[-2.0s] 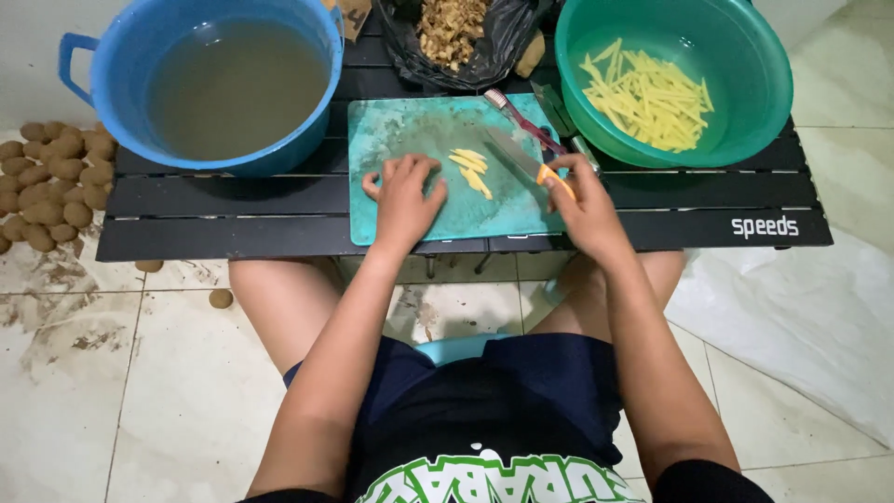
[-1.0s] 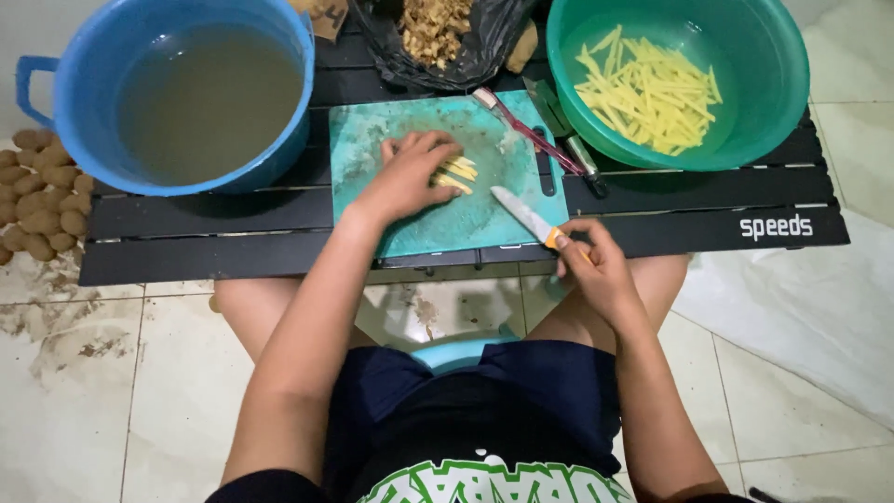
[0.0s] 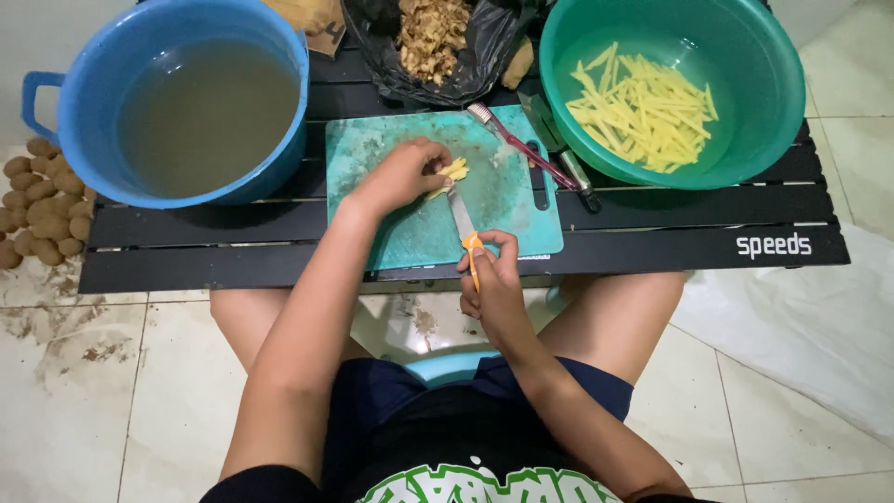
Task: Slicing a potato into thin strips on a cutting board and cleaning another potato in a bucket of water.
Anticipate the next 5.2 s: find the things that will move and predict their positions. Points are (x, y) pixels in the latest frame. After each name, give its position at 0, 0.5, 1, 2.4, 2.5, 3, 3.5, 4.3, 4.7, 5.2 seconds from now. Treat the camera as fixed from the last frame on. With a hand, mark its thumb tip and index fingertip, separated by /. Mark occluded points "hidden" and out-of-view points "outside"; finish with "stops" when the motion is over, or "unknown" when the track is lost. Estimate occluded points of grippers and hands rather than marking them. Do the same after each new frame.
knife with yellow-orange handle: (469, 238) (466, 234) (534, 192) (570, 233) (571, 233) (573, 232) (552, 207) (548, 185) (554, 203) (624, 246)
small bunch of potato strips: (451, 173) (445, 176) (511, 108) hidden hidden hidden hidden hidden hidden hidden
whole unpeeled potato: (518, 63) (518, 63) (518, 63) hidden hidden (510, 51) (153, 29) (234, 134) (215, 119) (224, 115)
left hand: (447, 183)/(446, 167) (445, 188)/(443, 176) (509, 119)/(503, 114) (518, 87)/(513, 42) (516, 79)/(512, 36) (524, 71)/(507, 40) outside (235, 99)/(234, 108) (252, 128)/(224, 107) (242, 134)/(229, 97)
right hand: (478, 251)/(479, 235) (477, 242)/(477, 233) (544, 202)/(552, 198) (587, 244)/(585, 229) (588, 244)/(584, 230) (591, 244)/(588, 229) (554, 227)/(560, 211) (548, 203)/(559, 196) (554, 224)/(563, 216) (634, 283)/(636, 261)

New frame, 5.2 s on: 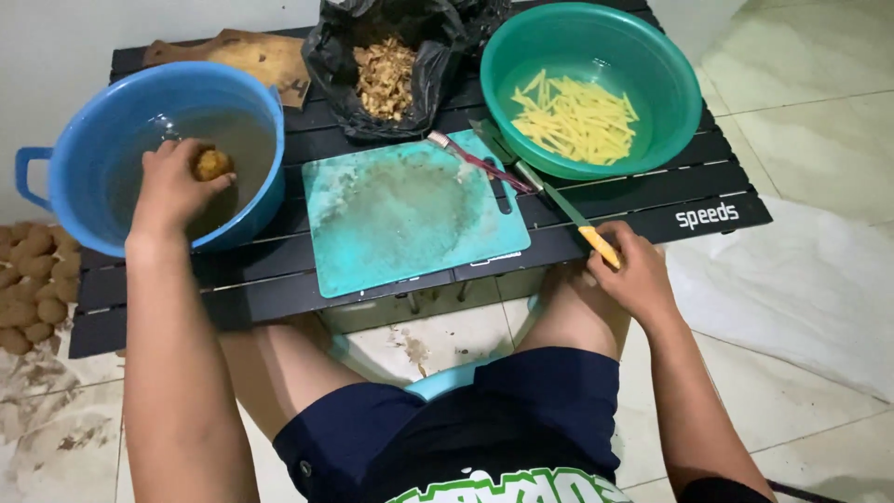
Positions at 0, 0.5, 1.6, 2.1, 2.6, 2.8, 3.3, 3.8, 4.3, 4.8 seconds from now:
knife with yellow-orange handle: (583, 226) (583, 214) (569, 205) stops
whole unpeeled potato: (211, 165) (210, 170) (210, 172) (131, 145) (110, 169) (91, 168) (148, 164) (157, 167) stops
dark pink toothbrush: (479, 162) (479, 162) (471, 157) (422, 145) (231, 173) (219, 167) (199, 153) (186, 164) (193, 165) (204, 157)
left hand: (229, 180)/(213, 149) (227, 182)/(215, 153) (239, 176)/(210, 169) (161, 142)/(122, 140) (104, 142)/(99, 155) (69, 139)/(80, 157) (105, 130)/(134, 147) (106, 129)/(133, 149) (112, 131)/(133, 151) (116, 134)/(150, 137)
right hand: (597, 257)/(596, 239) (584, 226)/(586, 218) (486, 188)/(492, 163) (440, 162)/(440, 159) (247, 170)/(243, 171) (219, 163)/(220, 165) (230, 179)/(210, 161) (210, 195)/(195, 181) (215, 198)/(202, 186) (217, 184)/(204, 172)

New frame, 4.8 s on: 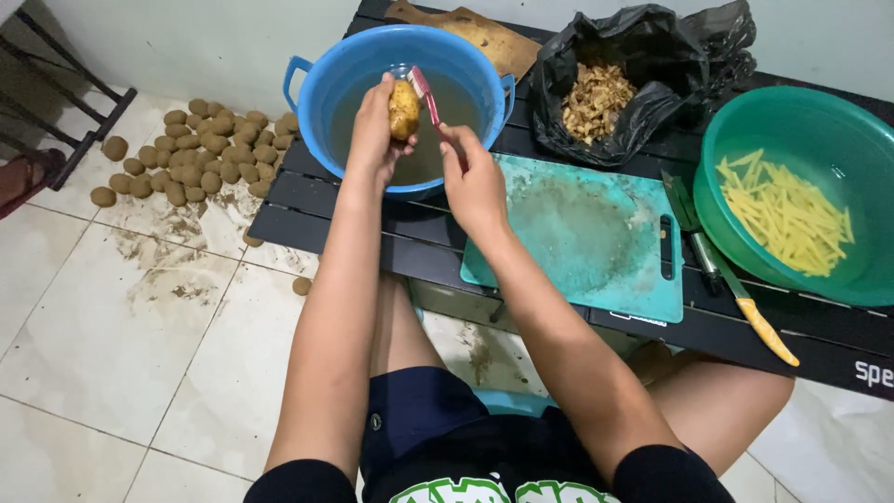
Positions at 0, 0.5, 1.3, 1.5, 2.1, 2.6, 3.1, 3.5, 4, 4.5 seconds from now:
whole unpeeled potato: (402, 109) (409, 113) (413, 108) (415, 107) (421, 102) (411, 112) (414, 117) (413, 116) (418, 111) (424, 112)
dark pink toothbrush: (436, 117) (436, 121) (444, 140) (466, 131) (460, 145) (445, 145) (448, 149) (442, 151) (439, 146) (447, 141)
left hand: (389, 74)/(402, 84) (392, 77)/(407, 94) (394, 83)/(405, 80) (398, 79)/(409, 84) (416, 75)/(417, 67) (395, 83)/(406, 86) (401, 88)/(414, 87) (400, 87)/(415, 90) (399, 80)/(420, 85) (412, 86)/(428, 82)
right hand: (446, 146)/(436, 131) (448, 157)/(441, 140) (460, 176)/(453, 158) (479, 168)/(471, 152) (475, 181)/(469, 161) (459, 183)/(453, 166) (462, 184)/(452, 167) (456, 188)/(446, 172) (453, 184)/(444, 163) (460, 181)/(450, 159)

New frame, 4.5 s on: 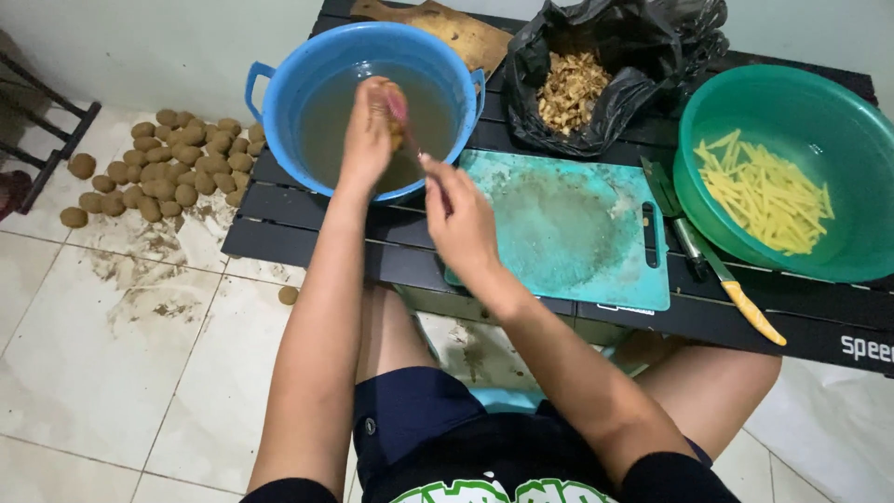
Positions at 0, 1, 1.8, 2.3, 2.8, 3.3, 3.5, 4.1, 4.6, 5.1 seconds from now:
whole unpeeled potato: (390, 115) (400, 141) (354, 116) (349, 96) (365, 115) (369, 114) (359, 110) (380, 120) (379, 120) (371, 115)
dark pink toothbrush: (415, 144) (453, 134) (413, 139) (448, 84) (414, 139) (397, 142) (390, 171) (413, 143) (416, 144) (433, 141)
left hand: (373, 89)/(393, 83) (398, 152)/(382, 106) (343, 89)/(340, 105) (316, 72)/(335, 72) (333, 97)/(359, 100) (342, 84)/(353, 97) (328, 85)/(340, 101) (361, 89)/(371, 107) (352, 94)/(382, 99) (370, 76)/(356, 97)
right hand: (432, 184)/(420, 162) (468, 166)/(458, 154) (430, 149)/(424, 151) (472, 95)/(467, 88) (437, 171)/(431, 157) (414, 182)/(409, 170) (406, 205)/(401, 189) (424, 176)/(423, 174) (428, 177)/(427, 174) (448, 172)/(448, 166)

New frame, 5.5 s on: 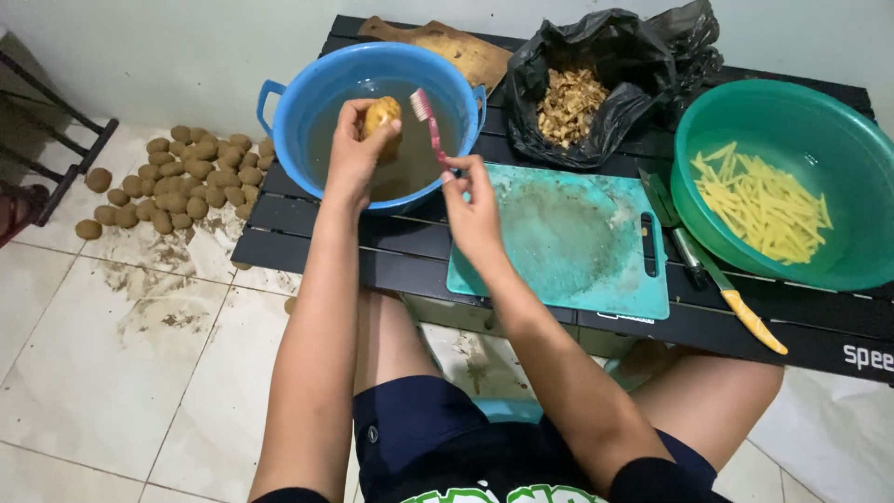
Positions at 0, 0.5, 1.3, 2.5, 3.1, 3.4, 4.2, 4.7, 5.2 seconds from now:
whole unpeeled potato: (381, 120) (399, 134) (391, 135) (380, 133) (382, 134) (366, 127) (393, 147) (377, 115) (395, 125)
dark pink toothbrush: (437, 144) (433, 144) (421, 147) (417, 162) (418, 159) (455, 154) (445, 119) (448, 122) (430, 138)
left hand: (397, 121)/(377, 106) (413, 154)/(402, 116) (406, 157)/(387, 123) (361, 104)/(374, 116) (372, 99)/(374, 114) (376, 108)/(360, 108) (409, 152)/(385, 148) (364, 102)/(368, 100) (381, 111)/(378, 96)
right hand: (449, 175)/(447, 163) (444, 178)/(442, 173) (433, 177)/(432, 174) (429, 196)/(423, 188) (427, 189)/(426, 188) (469, 173)/(467, 172) (458, 125)/(459, 121) (468, 148)/(467, 135) (440, 168)/(439, 163)

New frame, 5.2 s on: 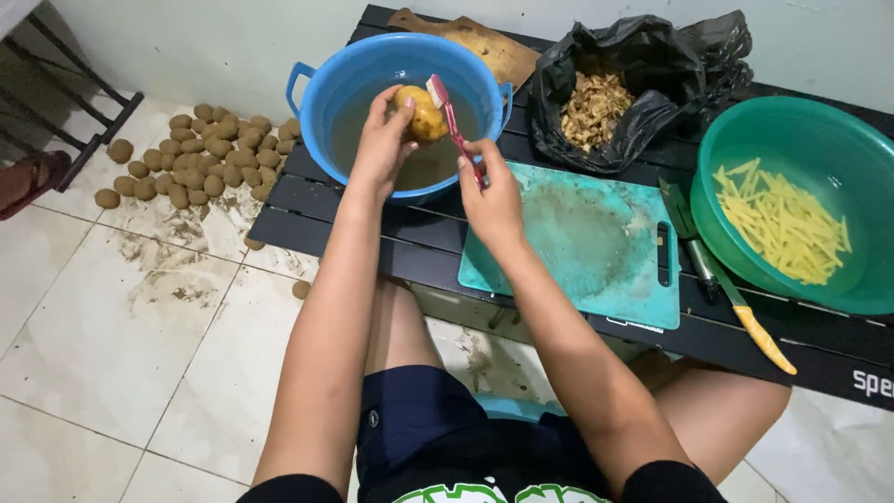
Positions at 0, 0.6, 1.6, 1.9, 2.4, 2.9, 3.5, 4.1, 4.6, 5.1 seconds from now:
whole unpeeled potato: (420, 115) (414, 107) (398, 124) (402, 129) (400, 127) (391, 119) (387, 119) (387, 115) stops
dark pink toothbrush: (455, 130) (455, 142) (466, 154) (445, 173) (435, 175) (437, 159) (417, 153) (423, 167) (419, 171) (418, 200)
left hand: (408, 99)/(406, 85) (400, 96)/(393, 74) (380, 93)/(389, 101) (393, 95)/(408, 104) (385, 94)/(398, 109) (379, 85)/(389, 94) (373, 90)/(395, 103) (360, 98)/(376, 101) (349, 109)/(375, 111) (352, 105)/(377, 111)
right hand: (463, 159)/(463, 155) (464, 172)/(464, 170) (473, 184)/(473, 175) (458, 199)/(455, 186) (443, 202)/(443, 190) (450, 189)/(446, 178) (425, 184)/(428, 180) (429, 197)/(428, 195) (428, 203)/(429, 197) (435, 226)/(431, 218)

